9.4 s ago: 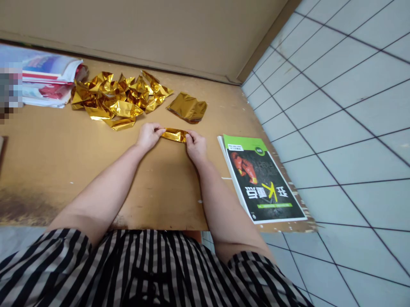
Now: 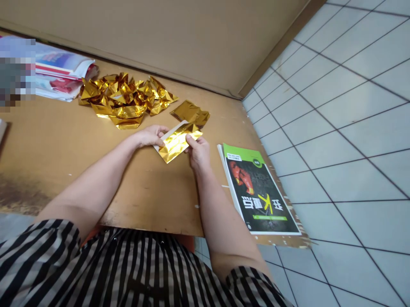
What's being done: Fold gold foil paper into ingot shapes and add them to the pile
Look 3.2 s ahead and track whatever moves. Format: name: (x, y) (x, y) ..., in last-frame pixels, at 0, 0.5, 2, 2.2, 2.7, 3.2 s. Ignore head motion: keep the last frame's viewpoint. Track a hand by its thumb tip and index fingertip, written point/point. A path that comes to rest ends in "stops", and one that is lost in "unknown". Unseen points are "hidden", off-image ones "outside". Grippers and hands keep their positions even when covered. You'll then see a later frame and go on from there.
left hand: (165, 149)/(174, 137) (160, 131)/(166, 123) (175, 145)/(173, 133) (177, 147)/(175, 135) (172, 144)/(169, 133) (168, 144)/(172, 132)
right hand: (183, 133)/(186, 138) (182, 141)/(185, 147) (169, 146)/(171, 135) (169, 147)/(171, 135) (171, 145)/(175, 136) (157, 135)/(161, 127)

